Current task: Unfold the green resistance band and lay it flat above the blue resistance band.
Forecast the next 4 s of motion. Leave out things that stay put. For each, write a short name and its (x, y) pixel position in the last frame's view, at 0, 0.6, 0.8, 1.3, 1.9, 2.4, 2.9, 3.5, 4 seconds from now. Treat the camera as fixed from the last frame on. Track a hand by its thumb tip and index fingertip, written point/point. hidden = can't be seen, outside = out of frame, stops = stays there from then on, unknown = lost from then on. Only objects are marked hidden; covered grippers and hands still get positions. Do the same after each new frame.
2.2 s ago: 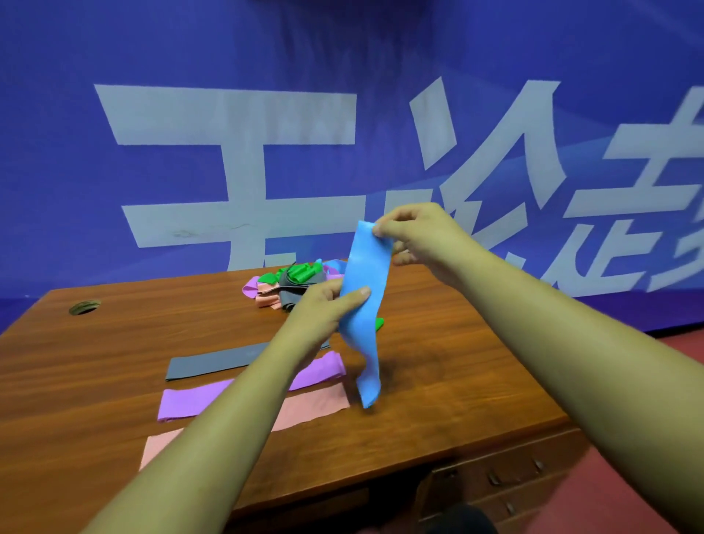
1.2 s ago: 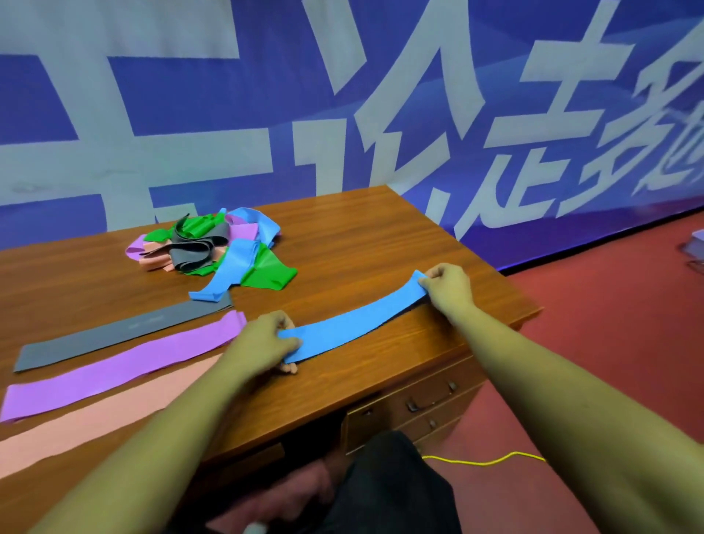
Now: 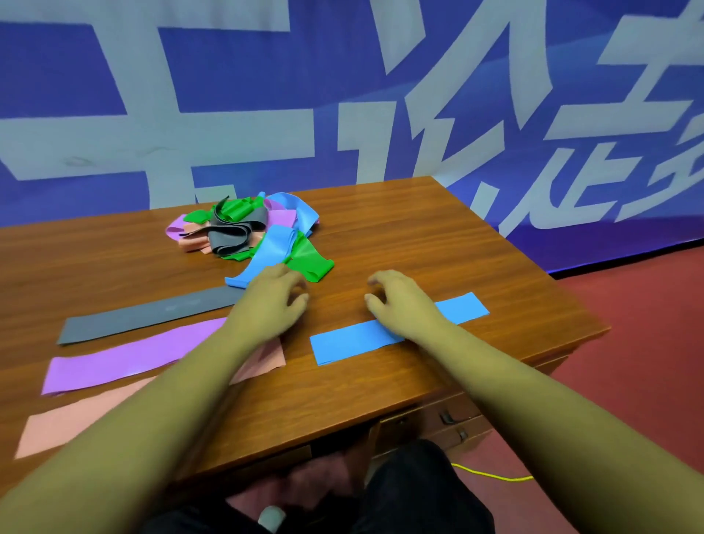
green resistance band: (307, 260) (298, 253) (299, 226) (328, 224) (316, 250) (261, 302) (323, 283) (344, 278) (303, 292)
left hand: (306, 295)/(306, 286) (296, 280)/(295, 274) (294, 224)/(304, 237) (328, 235)/(314, 218) (297, 198)/(291, 202) (246, 193)/(247, 194) (325, 269)/(334, 258) (315, 236)/(318, 205) (313, 211)/(312, 191)
right hand: (369, 295)/(370, 281) (320, 261)/(321, 259) (321, 223)/(322, 219) (322, 140)/(329, 137) (345, 199)/(351, 195) (323, 292)/(328, 292) (308, 175)/(321, 170) (350, 213)/(349, 216) (320, 222)/(319, 219)

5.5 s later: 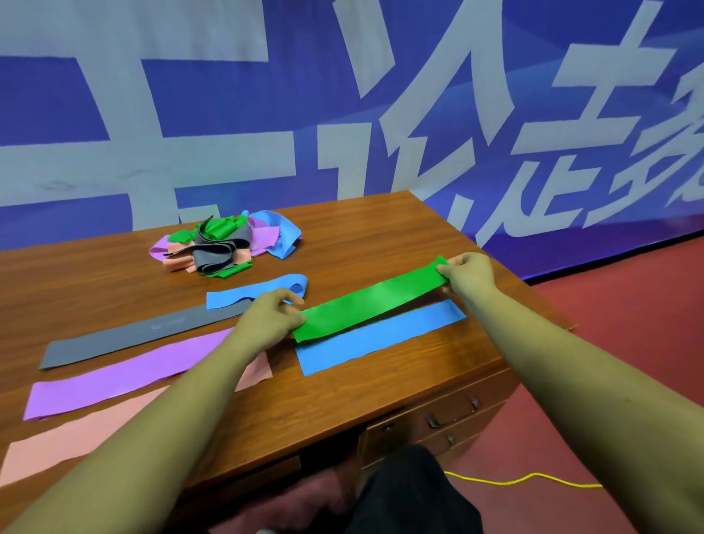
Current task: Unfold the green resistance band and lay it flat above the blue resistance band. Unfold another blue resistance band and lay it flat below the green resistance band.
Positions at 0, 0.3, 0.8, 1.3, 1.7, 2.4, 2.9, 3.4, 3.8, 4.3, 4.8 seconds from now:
blue resistance band: (259, 290) (259, 290) (259, 290) (259, 290) (275, 283) (244, 222) (239, 278) (257, 286) (296, 312) (375, 335) (384, 331)
left hand: (303, 316)/(304, 306) (294, 316)/(299, 302) (292, 309)/(300, 304) (260, 290)/(259, 284) (273, 295)/(264, 274) (246, 237)/(232, 226) (200, 280)/(162, 281) (166, 277)/(168, 271) (215, 326)/(202, 322) (297, 345)/(292, 342) (303, 351)/(305, 337)
right hand: (439, 269)/(448, 270) (427, 281)/(432, 285) (430, 270)/(429, 273) (358, 272)/(359, 267) (295, 287)/(300, 275) (290, 229)/(296, 223) (312, 281)/(331, 271) (347, 280)/(352, 283) (386, 276)/(389, 268) (451, 292)/(452, 292) (456, 294)/(461, 298)

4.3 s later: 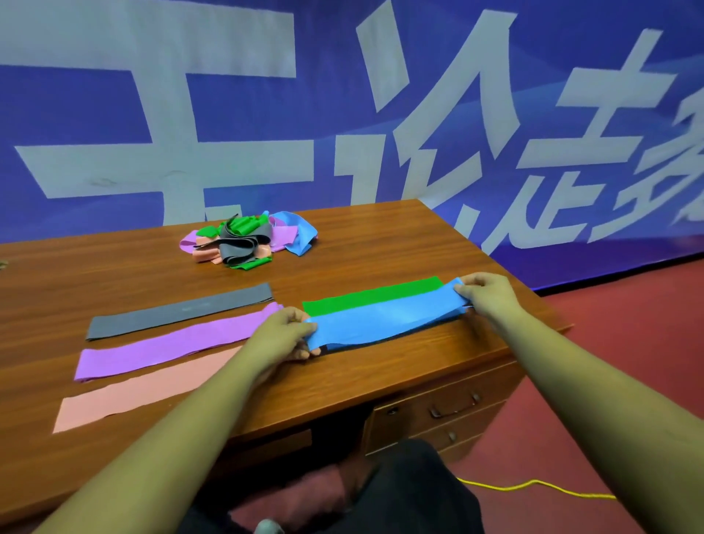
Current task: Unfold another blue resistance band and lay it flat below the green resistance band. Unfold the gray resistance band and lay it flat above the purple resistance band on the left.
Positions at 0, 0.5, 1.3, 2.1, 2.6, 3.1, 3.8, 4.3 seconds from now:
blue resistance band: (385, 320) (393, 319) (395, 321) (376, 333) (356, 339) stops
gray resistance band: (239, 249) (239, 249) (239, 249) (239, 249) (239, 249) (239, 249) (233, 222) (234, 189)
left hand: (314, 328)/(310, 324) (319, 334)/(320, 323) (326, 331)/(322, 332) (322, 339)/(325, 331) (281, 305)/(286, 304) (218, 254)/(216, 243) (198, 191)/(199, 192) (169, 160)/(170, 157)
right hand: (454, 287)/(456, 287) (460, 291)/(464, 295) (463, 299)/(461, 296) (420, 308)/(416, 303) (348, 305)/(348, 305) (269, 253)/(273, 248) (248, 208)/(250, 210) (260, 184)/(254, 183)

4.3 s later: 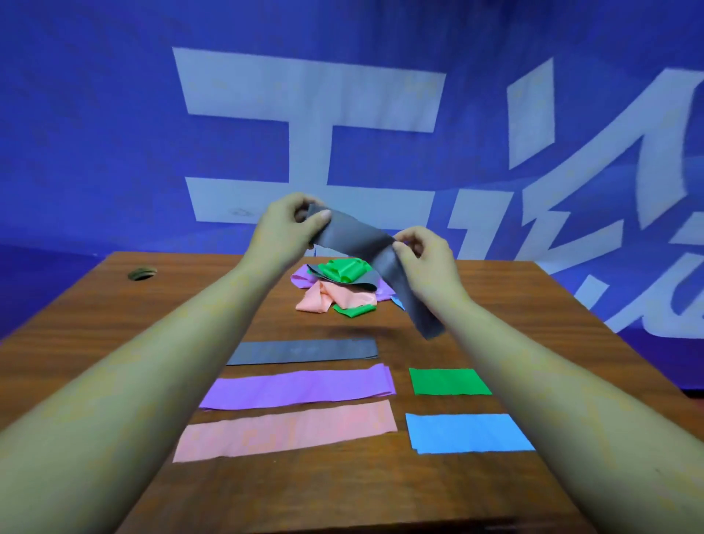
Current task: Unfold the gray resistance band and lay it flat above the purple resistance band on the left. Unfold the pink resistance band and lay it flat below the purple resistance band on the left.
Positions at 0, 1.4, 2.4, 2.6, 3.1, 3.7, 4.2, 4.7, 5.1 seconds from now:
gray resistance band: (374, 248) (362, 308) (297, 351) (291, 346) (293, 348) (301, 348) stops
pink resistance band: (321, 296) (321, 296) (321, 296) (321, 296) (321, 296) (321, 296) (325, 294) (332, 252) (342, 258)
left hand: (324, 215)/(325, 212) (378, 308)/(383, 308) (213, 352)/(208, 351) (212, 349)/(204, 353) (217, 347)/(210, 341) (289, 305)/(288, 303) (306, 296)/(306, 296) (325, 232)/(319, 222) (341, 181)/(341, 193)
right hand: (399, 244)/(393, 243) (406, 189)/(409, 195) (378, 335)/(379, 337) (366, 331)/(370, 335) (368, 334)/(373, 328) (352, 298)/(354, 288) (349, 296)/(351, 285) (338, 212)/(335, 226) (364, 170)/(358, 175)

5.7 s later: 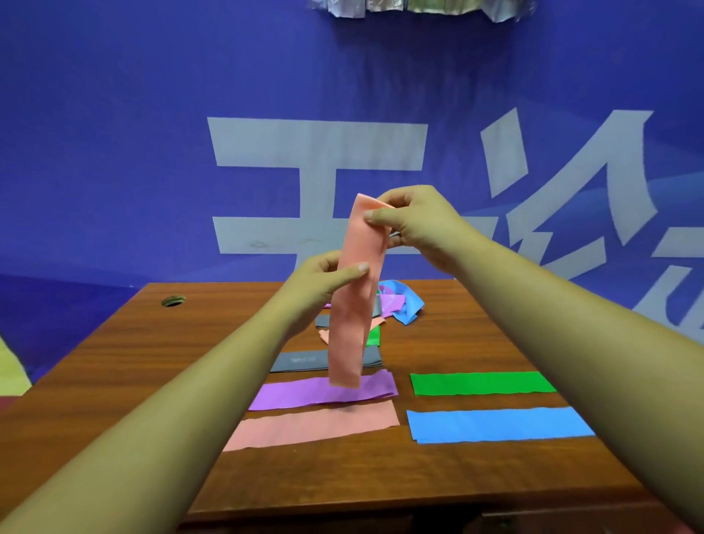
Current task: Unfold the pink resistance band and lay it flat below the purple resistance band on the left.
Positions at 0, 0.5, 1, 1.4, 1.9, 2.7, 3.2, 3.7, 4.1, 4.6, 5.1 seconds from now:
pink resistance band: (355, 290) (360, 305) (345, 336) (316, 396) (303, 425) (310, 425) stops
pink resistance band: (375, 323) (375, 323) (375, 323) (375, 323) (375, 323) (375, 323) (345, 333) (345, 291) (331, 281) (343, 295) (322, 321)
left hand: (369, 265)/(372, 264) (354, 333)/(363, 334) (264, 382)/(271, 382) (226, 412)/(220, 414) (209, 434)/(206, 426) (284, 363)/(285, 360) (328, 332)/(317, 334) (326, 279)/(324, 281) (332, 240)/(330, 245) (314, 250)/(314, 258) (311, 242)/(309, 254)
right hand: (367, 216)/(365, 218) (397, 222)/(393, 224) (422, 278)/(420, 285) (399, 365)/(403, 371) (381, 396)/(388, 403) (378, 351)/(382, 348) (363, 339)/(359, 333) (370, 286)/(367, 288) (365, 281)/(365, 272) (378, 260)/(366, 264) (390, 338)/(379, 321)

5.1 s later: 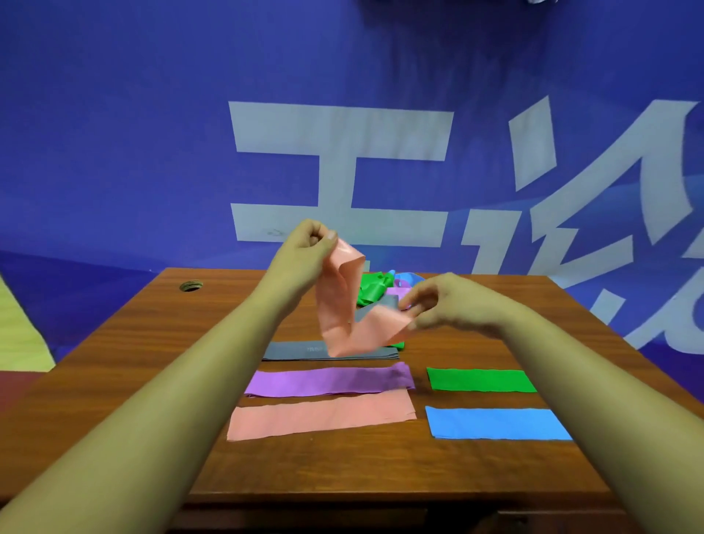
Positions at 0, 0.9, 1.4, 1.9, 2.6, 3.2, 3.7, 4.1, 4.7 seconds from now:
pink resistance band: (344, 312) (382, 306) (358, 306) (363, 317) (369, 300) (377, 305) (350, 350) (326, 412) (325, 416)
left hand: (336, 231)/(333, 242) (381, 318)/(392, 314) (323, 261)/(335, 255) (359, 240)/(367, 230) (378, 252)/(384, 251) (364, 364)/(370, 368) (281, 380)/(286, 376) (238, 406)/(240, 399) (241, 408)/(234, 398)
right hand: (413, 331)/(401, 313) (420, 229)/(414, 230) (428, 290)/(424, 294) (388, 250)/(386, 253) (396, 218)/(391, 226) (413, 217)/(410, 218) (429, 313)/(430, 311) (410, 386)/(408, 391) (405, 401)/(407, 386)

